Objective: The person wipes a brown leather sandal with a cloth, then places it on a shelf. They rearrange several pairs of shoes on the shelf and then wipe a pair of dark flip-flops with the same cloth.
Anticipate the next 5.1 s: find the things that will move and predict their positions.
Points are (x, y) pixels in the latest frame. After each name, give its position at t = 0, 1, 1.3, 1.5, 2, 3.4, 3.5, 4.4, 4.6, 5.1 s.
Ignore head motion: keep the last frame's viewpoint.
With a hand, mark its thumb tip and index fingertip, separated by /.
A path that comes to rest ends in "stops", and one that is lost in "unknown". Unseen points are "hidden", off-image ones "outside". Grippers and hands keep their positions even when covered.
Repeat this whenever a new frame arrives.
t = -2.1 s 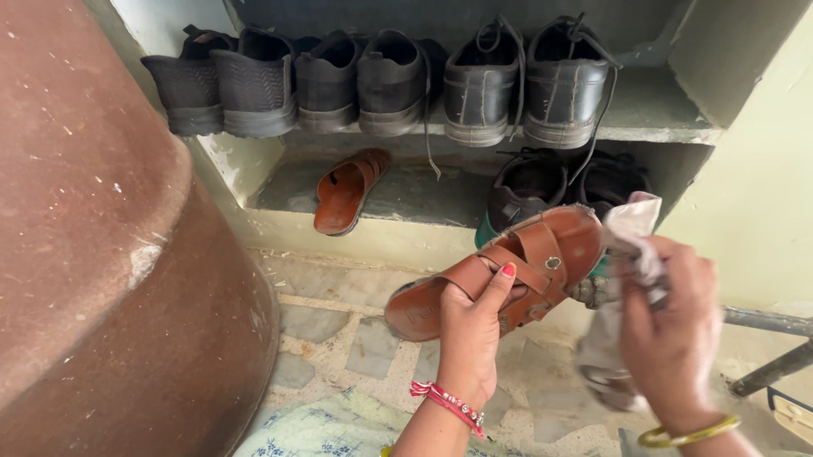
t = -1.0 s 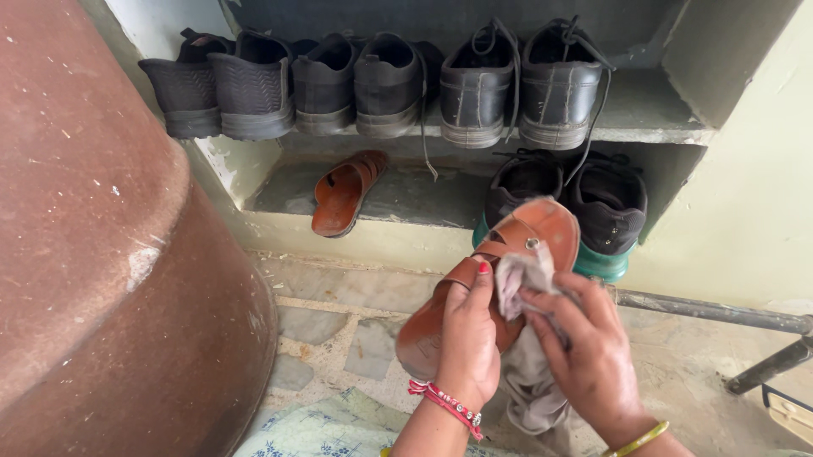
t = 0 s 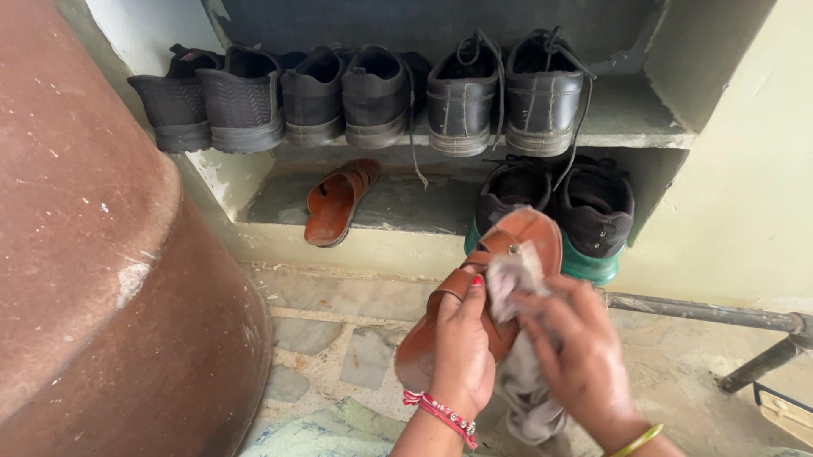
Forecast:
pale stained cloth: (521, 336) (509, 326) (539, 350) (565, 328) (535, 336) (546, 341) (537, 345) (556, 359) (559, 337) (560, 346)
left hand: (474, 284)/(483, 267) (458, 273)/(477, 267) (440, 261)/(462, 241) (452, 266)/(457, 254) (478, 274)/(473, 251) (501, 280)/(497, 260) (496, 283)/(490, 259) (520, 298)/(519, 275) (539, 307)/(542, 296) (536, 311)/(540, 291)
right hand: (527, 319)/(520, 297) (508, 350)/(504, 327) (548, 312)/(545, 296) (577, 292)/(584, 268) (544, 324)/(521, 287) (556, 314)/(540, 279) (547, 321)/(529, 284) (553, 319)/(550, 294) (564, 295)/(566, 262) (566, 293)/(569, 275)

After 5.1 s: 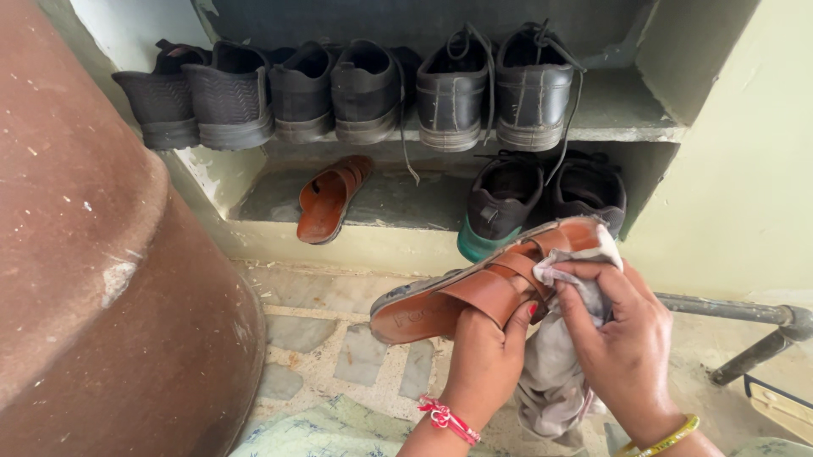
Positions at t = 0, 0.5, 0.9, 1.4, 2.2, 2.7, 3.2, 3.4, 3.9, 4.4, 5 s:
brown leather sandal: (490, 282) (487, 284) (489, 289) (491, 293) (480, 282) (487, 283) (476, 273) (472, 275) (475, 276) (482, 276) (480, 270)
pale stained cloth: (556, 340) (562, 351) (579, 325) (564, 332) (552, 327) (551, 339) (529, 340) (535, 346) (533, 350) (522, 356) (521, 357)
left hand: (532, 305)/(536, 285) (521, 312)/(522, 310) (525, 328)/(533, 312) (519, 326)/(532, 302) (517, 298)/(517, 264) (513, 294)/(506, 275) (489, 281)/(479, 259) (489, 280)/(476, 252) (486, 280)/(477, 254) (459, 275)/(477, 259) (482, 270)/(494, 255)
right hand: (562, 287)/(565, 269) (567, 281)/(564, 265) (589, 267)/(585, 248) (577, 277)/(572, 260) (562, 295)/(560, 271) (557, 300)/(555, 273) (529, 317)/(532, 300) (540, 303)/(538, 286) (540, 307)/(537, 292) (524, 317)/(524, 300) (530, 313)/(527, 292)

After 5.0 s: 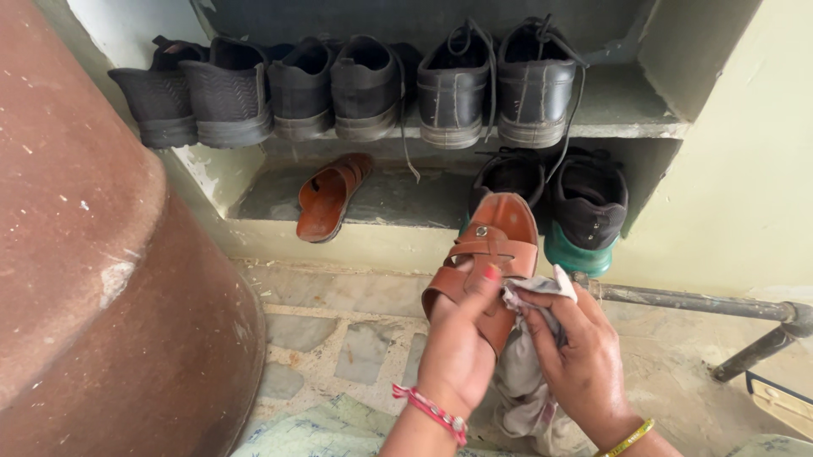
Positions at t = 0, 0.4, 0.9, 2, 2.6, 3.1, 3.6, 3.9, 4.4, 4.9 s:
brown leather sandal: (480, 269) (478, 271) (482, 271) (490, 263) (495, 271) (486, 284) (505, 287) stops
pale stained cloth: (521, 355) (525, 364) (513, 358) (515, 352) (567, 318) (548, 344) (587, 322) (599, 332) (594, 335) (596, 328)
left hand: (482, 269)/(494, 253) (459, 268)/(468, 251) (462, 269)/(474, 251) (468, 271)/(480, 256) (506, 282)/(502, 262) (522, 301)/(517, 272) (545, 319)/(546, 298) (551, 335)/(563, 312) (549, 317)/(558, 297) (549, 325)/(554, 304)
right hand: (530, 312)/(527, 291) (534, 307)/(530, 291) (517, 318)/(518, 296) (517, 326)/(514, 304) (578, 284)/(578, 262) (551, 306)/(532, 291) (593, 265)/(594, 247) (604, 264)/(603, 244) (602, 272)/(604, 256) (604, 270)/(606, 257)

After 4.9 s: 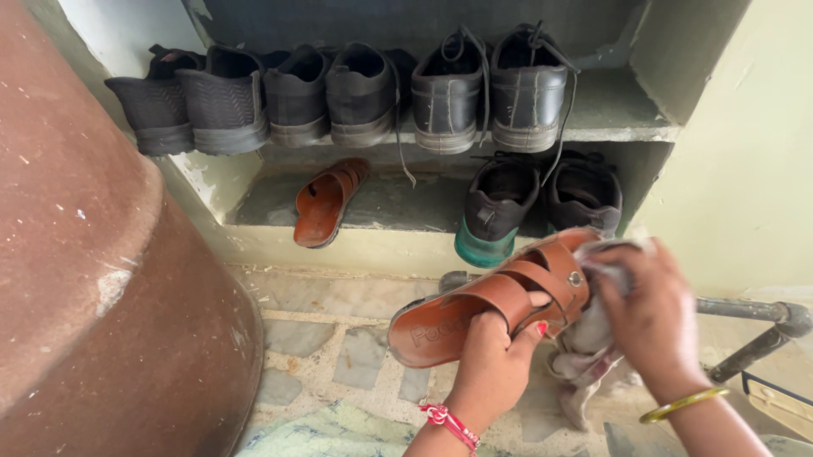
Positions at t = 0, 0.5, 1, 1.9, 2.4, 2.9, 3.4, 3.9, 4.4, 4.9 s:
brown leather sandal: (500, 292) (500, 297) (494, 294) (492, 283) (490, 283) (481, 274) (485, 280) (469, 271) (496, 286) (495, 290)
pale stained cloth: (589, 328) (583, 339) (567, 348) (528, 345) (505, 346) (521, 355) (510, 351) (513, 352) (555, 334) (556, 322)
left hand: (542, 326)/(547, 305) (539, 331)/(542, 307) (530, 318)/(531, 296) (488, 281)/(505, 273) (458, 274)/(489, 267) (434, 270)/(467, 255) (451, 271)/(471, 258) (429, 266)/(447, 248) (473, 276)/(474, 269) (485, 281)/(497, 272)
right hand: (596, 271)/(597, 257) (586, 286)/(583, 265) (573, 299)/(569, 270) (531, 312)/(530, 290) (501, 345)/(487, 322) (525, 321)/(516, 307) (513, 335)/(507, 315) (529, 318)/(520, 306) (579, 269)/(592, 261) (569, 275)/(578, 263)

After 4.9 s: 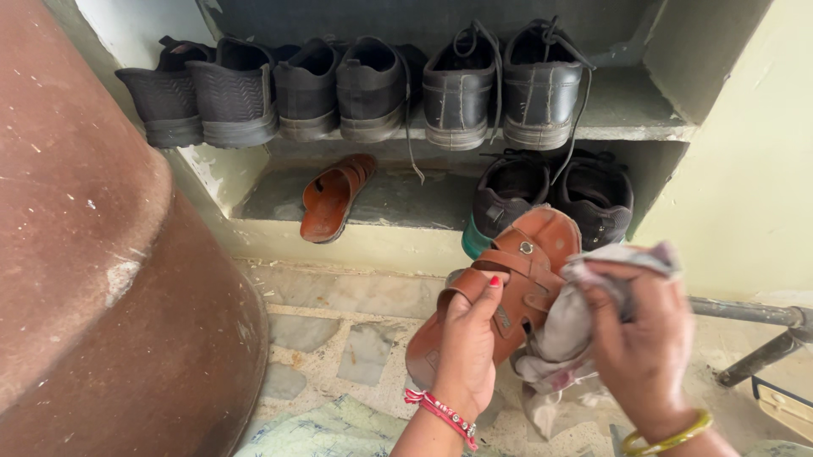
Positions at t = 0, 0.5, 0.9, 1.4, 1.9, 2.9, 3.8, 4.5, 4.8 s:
brown leather sandal: (503, 289) (485, 277) (497, 273) (480, 270) (489, 273) (501, 286) (494, 281) (490, 279) (482, 281)
pale stained cloth: (565, 324) (514, 344) (530, 343) (529, 364) (526, 345) (548, 325) (585, 325) (569, 329) (578, 325)
left hand: (493, 280)/(505, 272) (475, 275)/(496, 266) (497, 285)/(512, 266) (459, 272)/(474, 260) (485, 279)/(504, 271) (526, 300)/(531, 291) (525, 305)/(533, 294) (516, 290)/(522, 278) (496, 286)/(507, 273)
right hand: (580, 276)/(590, 264) (525, 333)/(507, 307) (536, 314)/(532, 287) (534, 333)/(527, 307) (538, 317)/(527, 292) (563, 303)/(548, 274) (621, 273)/(606, 250) (587, 282)/(575, 262) (600, 271)/(595, 252)

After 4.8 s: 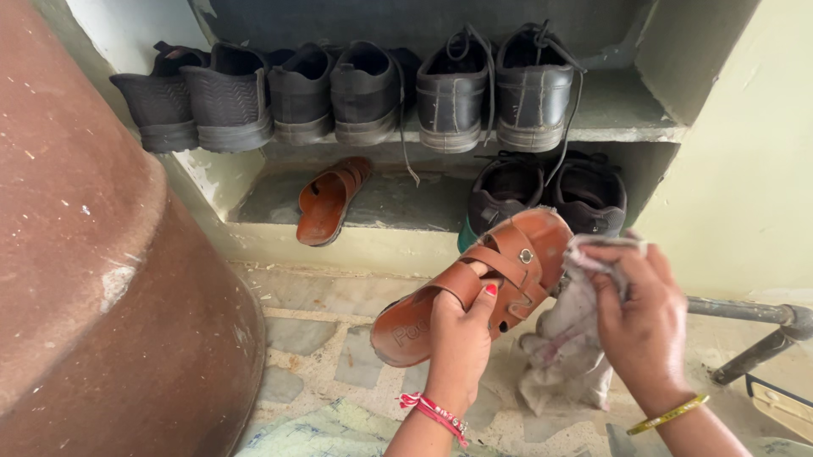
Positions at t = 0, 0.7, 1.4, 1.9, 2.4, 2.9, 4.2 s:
brown leather sandal: (476, 282) (461, 281) (486, 272) (458, 265) (489, 275) (491, 280) (497, 281)
pale stained cloth: (572, 324) (560, 345) (518, 345) (503, 371) (516, 354) (547, 341) (533, 346)
left hand: (490, 286)/(500, 274) (472, 280)/(472, 265) (464, 273)/(482, 249) (430, 266)/(446, 243) (467, 278)/(485, 255) (469, 277)/(487, 257) (480, 285)/(500, 262)
right hand: (592, 270)/(587, 252) (578, 279)/(579, 258) (524, 320)/(510, 296) (511, 342)/(497, 327) (529, 329)/(512, 310) (567, 294)/(562, 274) (542, 317)/(528, 287)

